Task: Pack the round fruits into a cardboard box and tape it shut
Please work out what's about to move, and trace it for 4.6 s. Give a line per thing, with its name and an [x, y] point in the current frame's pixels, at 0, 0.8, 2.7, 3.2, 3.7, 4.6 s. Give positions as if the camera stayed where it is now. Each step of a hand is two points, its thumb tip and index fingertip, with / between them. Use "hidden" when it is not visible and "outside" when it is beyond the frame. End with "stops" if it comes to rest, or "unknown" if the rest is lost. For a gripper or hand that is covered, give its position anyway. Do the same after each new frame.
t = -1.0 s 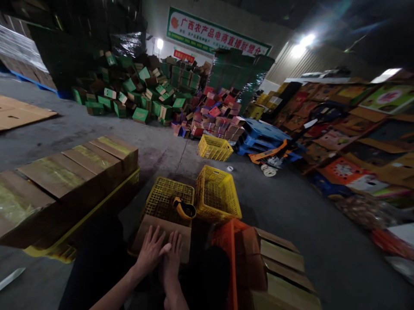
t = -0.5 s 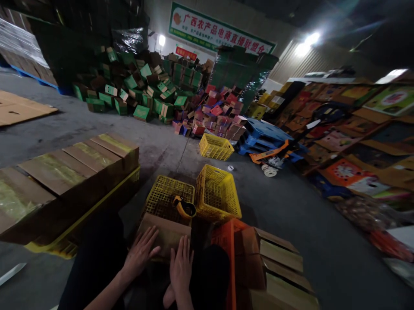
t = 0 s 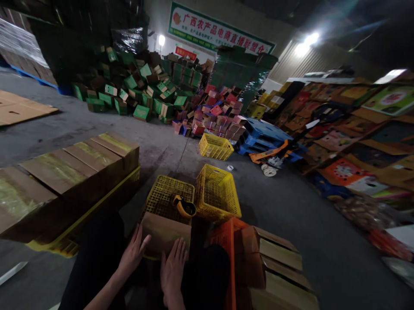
small taped brown cardboard box: [164, 239] [164, 237] [158, 231] [177, 243] [179, 245] [182, 241]
left hand: [142, 243]/[149, 233] [146, 233]/[144, 219] [160, 234]/[161, 210] [190, 257]/[195, 232] [192, 255]/[192, 231] [173, 239]/[173, 219]
right hand: [163, 251]/[176, 239] [147, 233]/[145, 219] unknown

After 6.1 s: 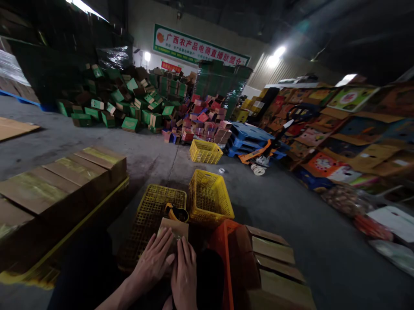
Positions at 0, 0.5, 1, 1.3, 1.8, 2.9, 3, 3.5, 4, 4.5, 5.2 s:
left hand: [170, 255]/[175, 234] [169, 248]/[175, 234] [171, 247]/[175, 230] [170, 246]/[173, 229] [163, 247]/[175, 232] [154, 254]/[161, 229] [151, 255]/[158, 227] [152, 250]/[159, 227] [155, 241]/[161, 226] [158, 241]/[162, 227] [163, 247]/[167, 229]
right hand: [176, 258]/[177, 239] [175, 243]/[178, 228] [177, 248]/[181, 231] [177, 261]/[181, 242] [170, 249]/[174, 235] [160, 240]/[163, 227] [158, 239]/[160, 225] [159, 253]/[160, 230] [160, 254]/[156, 234] [161, 254]/[155, 241] [178, 252]/[184, 236]

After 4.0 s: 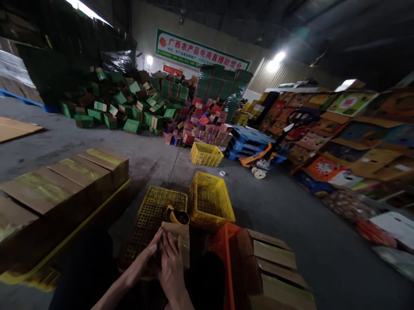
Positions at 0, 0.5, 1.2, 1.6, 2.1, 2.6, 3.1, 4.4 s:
left hand: [157, 243]/[163, 228] [160, 243]/[164, 229] [165, 249]/[169, 231] [174, 256]/[180, 238] [178, 254]/[181, 237] stops
right hand: [162, 257]/[158, 236] [163, 257]/[157, 244] [179, 255]/[185, 238] [183, 248]/[188, 235] [188, 241]/[189, 232] unknown

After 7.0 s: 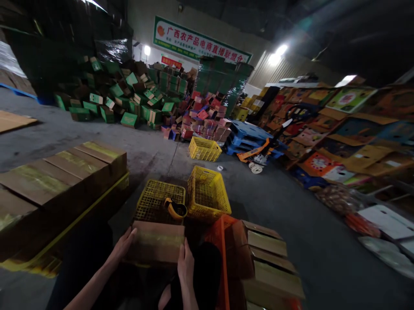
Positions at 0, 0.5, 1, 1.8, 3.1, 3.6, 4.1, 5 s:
left hand: [135, 228]/[133, 226] [138, 238]/[132, 225] [142, 240]/[139, 227] [145, 242]/[141, 227] [141, 249]/[145, 233] [138, 261]/[148, 244] [132, 261]/[139, 243] [141, 248]/[149, 236]
right hand: [183, 242]/[183, 236] [176, 243]/[181, 235] [173, 245]/[180, 235] [172, 249]/[176, 236] [164, 253]/[172, 239] [147, 262]/[151, 244] [156, 261]/[160, 245] [146, 250]/[147, 238]

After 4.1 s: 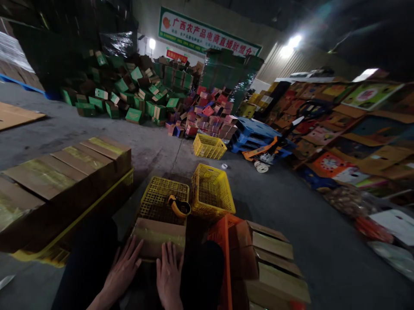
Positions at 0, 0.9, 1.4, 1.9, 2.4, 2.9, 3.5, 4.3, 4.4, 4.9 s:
left hand: [136, 258]/[142, 241] [144, 245]/[152, 234] [144, 244]/[153, 230] [146, 242]/[150, 228] [146, 241]/[144, 224] [145, 240]/[146, 226] [156, 247]/[168, 235] [152, 247]/[162, 234] [150, 249]/[158, 235] [139, 257]/[137, 239]
right hand: [159, 259]/[163, 243] [149, 248]/[150, 236] [152, 243]/[154, 231] [160, 243]/[162, 231] [173, 243]/[178, 231] [173, 242]/[181, 232] [168, 245]/[172, 233] stops

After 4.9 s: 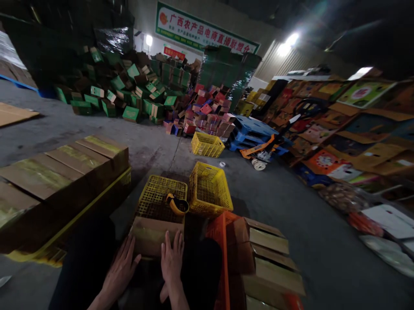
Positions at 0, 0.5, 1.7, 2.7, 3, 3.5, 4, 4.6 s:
small taped brown cardboard box: [156, 238] [156, 237] [157, 237] [157, 236] [157, 237] [156, 237] [154, 234] [155, 228]
left hand: [138, 255]/[136, 237] [139, 241]/[140, 228] [136, 239]/[138, 227] [155, 240]/[151, 225] [156, 253]/[158, 232] [153, 250]/[159, 233] [154, 245]/[159, 230] [145, 237]/[151, 224]
right hand: [164, 244]/[168, 232] [163, 244]/[168, 231] [134, 239]/[133, 224] [168, 245]/[178, 231] [163, 255]/[175, 232] [164, 254]/[168, 233] [163, 248]/[166, 229] [164, 240]/[163, 226]

